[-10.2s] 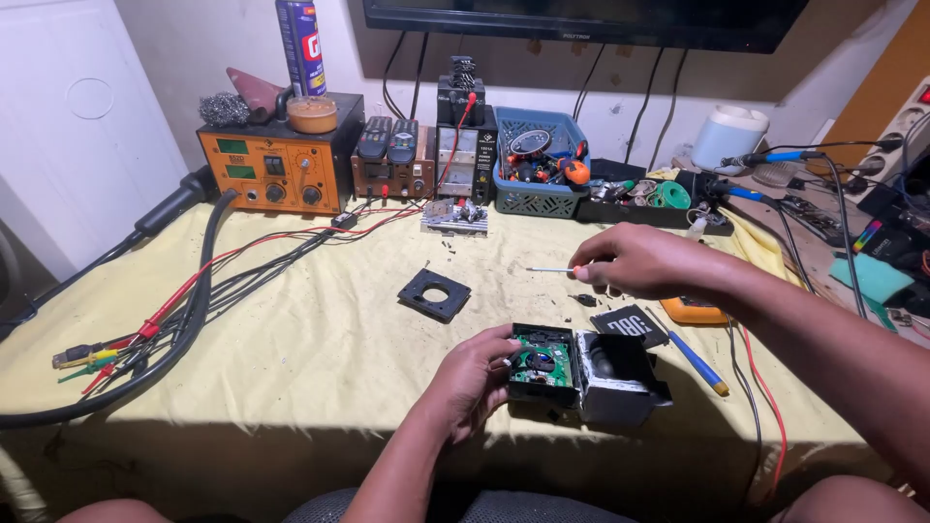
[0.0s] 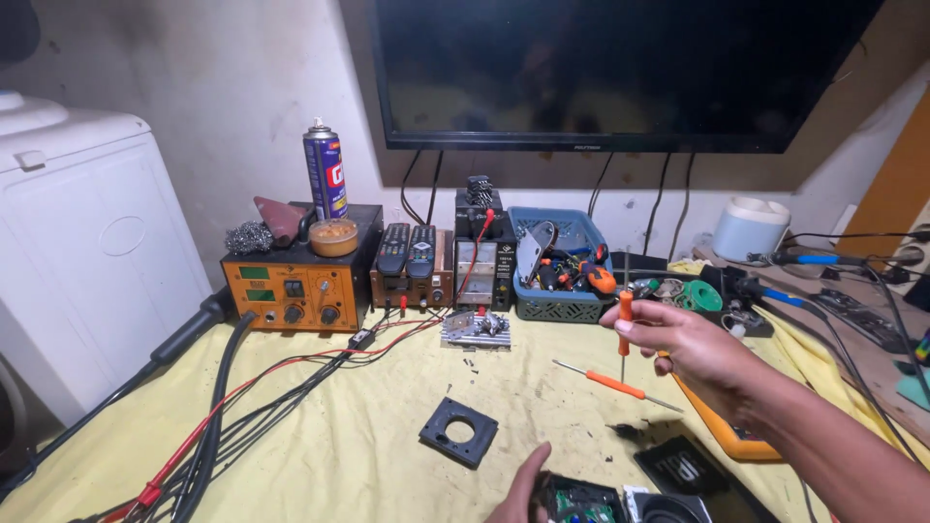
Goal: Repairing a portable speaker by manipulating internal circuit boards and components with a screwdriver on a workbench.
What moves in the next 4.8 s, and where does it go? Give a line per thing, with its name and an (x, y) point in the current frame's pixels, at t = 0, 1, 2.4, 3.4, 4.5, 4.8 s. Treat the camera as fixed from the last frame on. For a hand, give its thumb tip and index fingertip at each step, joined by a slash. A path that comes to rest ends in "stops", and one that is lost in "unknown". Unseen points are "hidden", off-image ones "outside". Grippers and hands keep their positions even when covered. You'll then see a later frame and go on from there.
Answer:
thicker orange double-ended screwdriver: (625, 323) (648, 436) (640, 431) (625, 418) (635, 436) (636, 456)
right hand: (621, 329)/(603, 328) (643, 442)/(616, 443) (631, 443)/(604, 436) (610, 423)/(593, 432) (620, 452)/(612, 454) (624, 472)/(605, 465)

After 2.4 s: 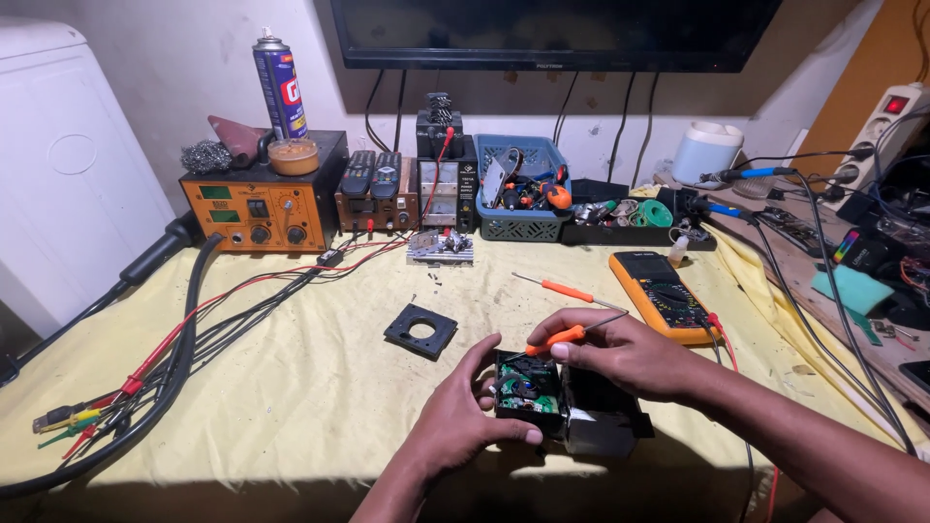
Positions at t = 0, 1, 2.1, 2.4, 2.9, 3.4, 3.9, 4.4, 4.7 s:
thicker orange double-ended screwdriver: (559, 340) (547, 330) (557, 346) (558, 363) (554, 367) (573, 349) (613, 342) (608, 361) (598, 378)
left hand: (542, 436)/(499, 334) (536, 450)/(512, 350) (544, 452)/(518, 353) (543, 453)/(518, 359) stops
right hand: (552, 349)/(531, 349) (534, 334)/(522, 346) (544, 358)/(539, 365) (548, 375)/(534, 375) (540, 380)/(537, 381) (556, 360)/(542, 359) (598, 350)/(577, 349) (589, 372)/(577, 373) (584, 388)/(569, 381)

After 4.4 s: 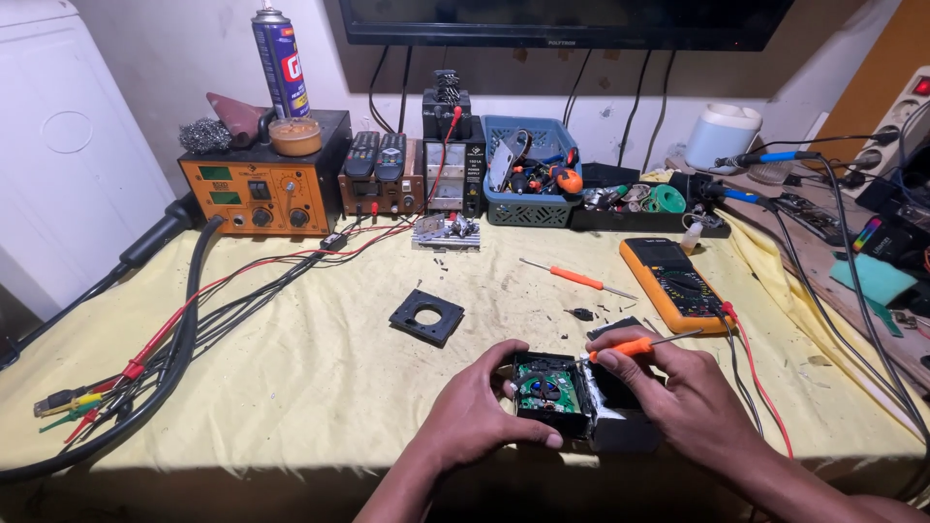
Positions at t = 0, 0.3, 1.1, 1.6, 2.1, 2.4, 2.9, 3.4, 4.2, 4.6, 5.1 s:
thicker orange double-ended screwdriver: (623, 349) (612, 366) (601, 320) (595, 306) (599, 303) (599, 303) (591, 306) (596, 357) (616, 326) (601, 333) (644, 349)
right hand: (603, 360)/(590, 361) (598, 376)/(582, 369) (582, 321)/(576, 339) (578, 302)/(576, 336) (585, 292)/(578, 328) (588, 290)/(579, 323) (573, 299)/(571, 335) (577, 369)/(562, 354) (582, 344)/(594, 357) (567, 350)/(583, 366) (609, 362)/(615, 365)

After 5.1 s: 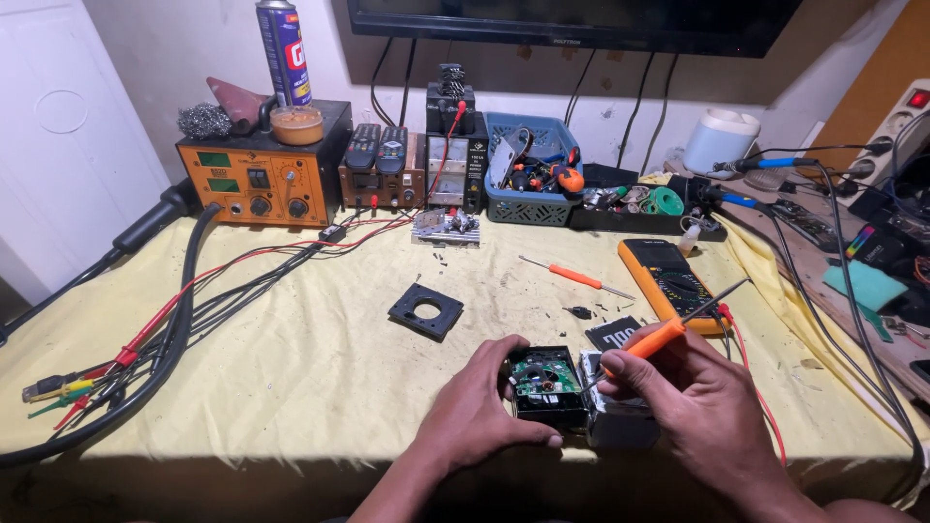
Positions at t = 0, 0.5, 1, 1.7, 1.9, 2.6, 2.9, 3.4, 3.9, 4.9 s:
thicker orange double-ended screwdriver: (645, 346) (652, 344) (656, 331) (577, 359) (573, 370) (580, 366) (569, 367) (580, 363) (582, 355) (583, 370)
left hand: (560, 440)/(527, 344) (568, 437)/(528, 345) (547, 394)/(525, 340) (544, 392)/(525, 344) (544, 392)/(525, 340) (562, 427)/(527, 345) (558, 436)/(525, 346) stops
right hand: (611, 358)/(616, 362) (620, 354)/(624, 354) (628, 333)/(625, 340) (568, 388)/(563, 386) (560, 395)/(575, 399) (571, 392)/(587, 401) (559, 391)/(580, 403) (572, 390)/(571, 396) (570, 382)/(558, 385) (566, 391)/(570, 407)

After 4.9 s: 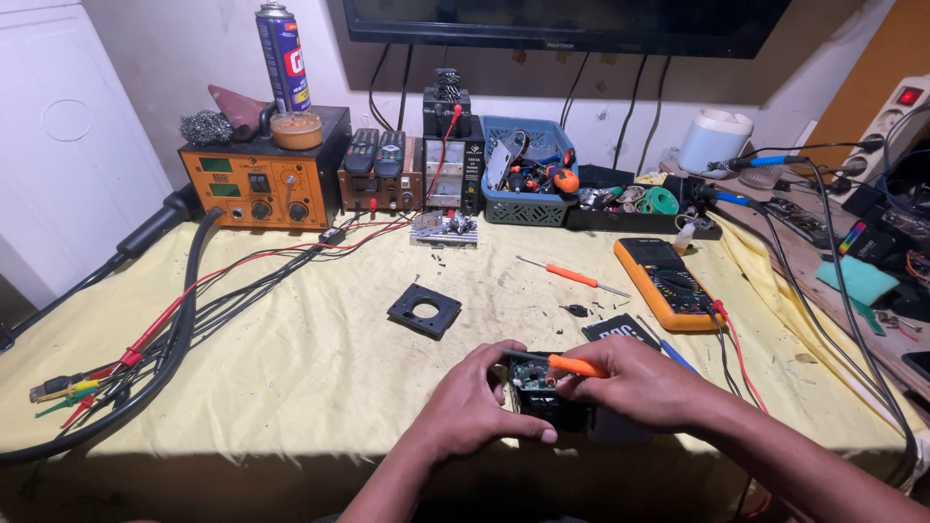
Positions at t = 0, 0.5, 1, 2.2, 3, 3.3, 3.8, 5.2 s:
thicker orange double-ended screwdriver: (575, 366) (575, 356) (571, 358) (601, 269) (565, 314) (563, 317) (564, 300) (577, 311)
left hand: (555, 434)/(527, 355) (553, 432)/(532, 355) (551, 435)/(532, 355) (529, 393)/(521, 338) (526, 391)/(524, 342) (530, 397)/(526, 342) (533, 400)/(529, 339) (538, 408)/(526, 338)
right hand: (559, 387)/(563, 403) (568, 381)/(552, 382) (553, 380)/(559, 396) (593, 265)/(570, 281) (555, 324)/(541, 331) (554, 328)/(540, 333) (559, 309)/(542, 317) (574, 318)/(559, 332)

